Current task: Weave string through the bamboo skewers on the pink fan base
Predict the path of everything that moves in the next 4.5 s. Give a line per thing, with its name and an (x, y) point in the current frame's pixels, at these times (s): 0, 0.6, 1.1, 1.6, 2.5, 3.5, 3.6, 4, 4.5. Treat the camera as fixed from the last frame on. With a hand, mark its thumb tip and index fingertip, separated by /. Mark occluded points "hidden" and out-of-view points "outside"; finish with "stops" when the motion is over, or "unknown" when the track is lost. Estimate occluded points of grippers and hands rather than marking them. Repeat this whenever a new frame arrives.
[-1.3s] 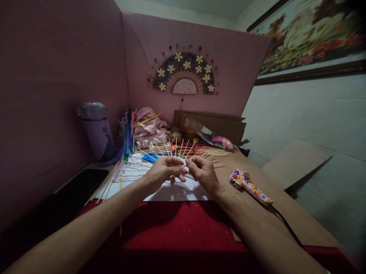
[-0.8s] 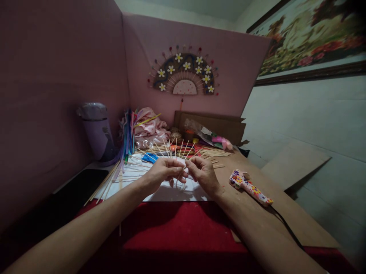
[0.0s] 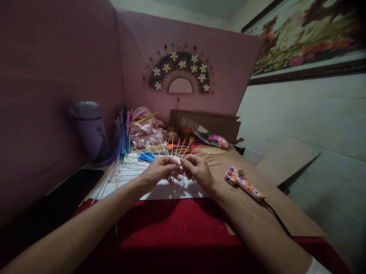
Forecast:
left hand: (182, 166)/(180, 168) (184, 168)/(181, 172) (186, 169)/(182, 173) (180, 159)/(178, 164) (179, 162)/(180, 158) (175, 167)/(177, 170) (176, 167)/(177, 171) (174, 166)/(174, 168) (175, 162)/(175, 166)
right hand: (181, 159)/(185, 167) (180, 159)/(183, 166) (181, 158)/(185, 167) (176, 165)/(179, 171) (178, 166)/(183, 172) (182, 167)/(180, 168) (182, 166)/(180, 168) (181, 162)/(184, 168) (177, 167)/(180, 172)

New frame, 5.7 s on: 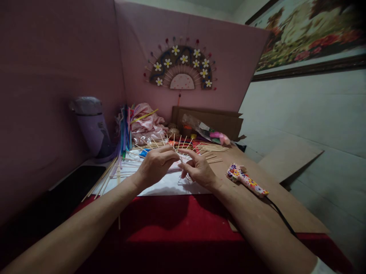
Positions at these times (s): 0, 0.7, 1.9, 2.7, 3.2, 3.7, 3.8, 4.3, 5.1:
thin pink string: (182, 162) (184, 163) (176, 160) (182, 161) (181, 163) (181, 163) (180, 163) (179, 162) (181, 154)
left hand: (178, 158)/(180, 161) (181, 159)/(179, 165) (173, 155)/(170, 159) (176, 156)/(173, 158) (176, 159)/(177, 161) (175, 160)/(175, 161) (173, 161)/(174, 162) (176, 158)/(177, 164) (172, 145)/(167, 151)
right hand: (179, 164)/(177, 155) (186, 160)/(181, 158) (180, 167)/(179, 170) (189, 152)/(187, 157) (181, 159)/(178, 161) (182, 162)/(181, 165) (181, 164)/(179, 167) (183, 163)/(179, 165) (190, 156)/(189, 163)

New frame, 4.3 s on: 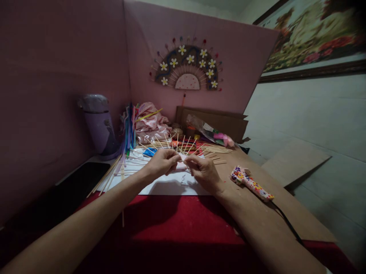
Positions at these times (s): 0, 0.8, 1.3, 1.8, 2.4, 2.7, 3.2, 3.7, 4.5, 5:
thin pink string: (184, 162) (186, 154) (187, 163) (181, 161) (186, 164) (183, 163) (186, 162) (184, 160) (189, 172) (189, 172)
left hand: (180, 158)/(181, 164) (178, 145)/(172, 151) (183, 158)/(182, 163) (179, 156)/(177, 162) (182, 159)/(179, 161) (179, 161)/(178, 164) (185, 159)/(182, 164) (183, 159)/(182, 159) (177, 156)/(176, 163) (181, 157)/(186, 156)
right hand: (187, 163)/(183, 165) (194, 156)/(193, 164) (189, 157)/(187, 160) (185, 167)/(180, 168) (192, 155)/(191, 156) (186, 162)/(187, 167) (186, 166)/(182, 149) (186, 161)/(180, 159) (185, 166)/(186, 167) (187, 164)/(185, 167)

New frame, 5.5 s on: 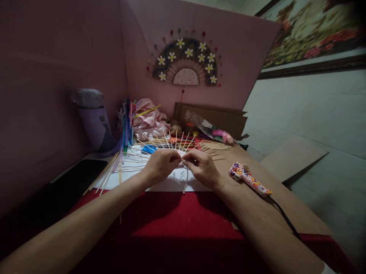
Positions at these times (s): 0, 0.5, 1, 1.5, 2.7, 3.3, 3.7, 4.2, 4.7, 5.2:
thin pink string: (186, 169) (184, 160) (185, 157) (186, 161) (186, 166) (182, 159) (183, 162) (192, 161) (184, 163) (182, 161)
left hand: (179, 159)/(180, 164) (182, 157)/(181, 162) (183, 154)/(182, 156) (181, 159)/(186, 161) (178, 159)/(179, 162) (183, 154)/(183, 163) (183, 160)/(181, 166) (182, 159)/(185, 161) (178, 158)/(179, 161) (179, 153)/(176, 165)
right hand: (184, 160)/(183, 162) (183, 157)/(183, 161) (189, 151)/(191, 151) (186, 157)/(185, 169) (185, 157)/(183, 160) (184, 158)/(185, 158) (186, 159)/(184, 160) (194, 146)/(191, 145) (185, 162)/(187, 168) (183, 162)/(186, 163)

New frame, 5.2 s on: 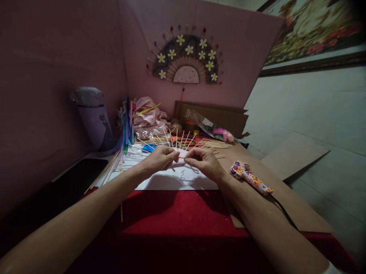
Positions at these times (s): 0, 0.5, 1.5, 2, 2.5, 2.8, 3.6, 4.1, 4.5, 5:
left hand: (180, 151)/(177, 163) (180, 156)/(185, 158) (183, 155)/(180, 164) (184, 156)/(184, 159) (181, 159)/(184, 161) (182, 159)/(176, 167) (182, 159)/(179, 166) (183, 156)/(181, 160) (182, 155)/(183, 158) (180, 158)/(179, 163)
right hand: (184, 160)/(186, 162) (185, 160)/(186, 162) (186, 158)/(186, 161) (190, 153)/(190, 149) (185, 162)/(191, 166) (185, 163)/(187, 164) (184, 157)/(187, 160) (187, 153)/(189, 154) (187, 153)/(183, 155) (184, 163)/(188, 168)

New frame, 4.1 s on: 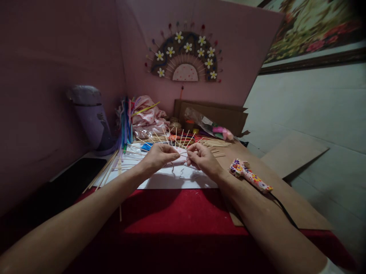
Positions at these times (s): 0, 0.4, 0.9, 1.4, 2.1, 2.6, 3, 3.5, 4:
thin pink string: (184, 157) (185, 154) (184, 163) (184, 158) (178, 152) (178, 153) (186, 159) (182, 159) (186, 155)
left hand: (182, 155)/(179, 159) (181, 154)/(182, 156) (178, 156)/(178, 162) (177, 160)/(175, 162) (164, 147)/(162, 151) (162, 145)/(164, 145) (182, 158)/(186, 157) (181, 159)/(180, 162) (181, 156)/(182, 160)
right hand: (185, 152)/(188, 153) (186, 152)/(182, 154) (183, 162)/(187, 166) (186, 160)/(188, 162) (188, 157)/(190, 159) (189, 157)/(191, 159) (185, 159)/(187, 161) (183, 160)/(183, 160) (186, 147)/(185, 159)

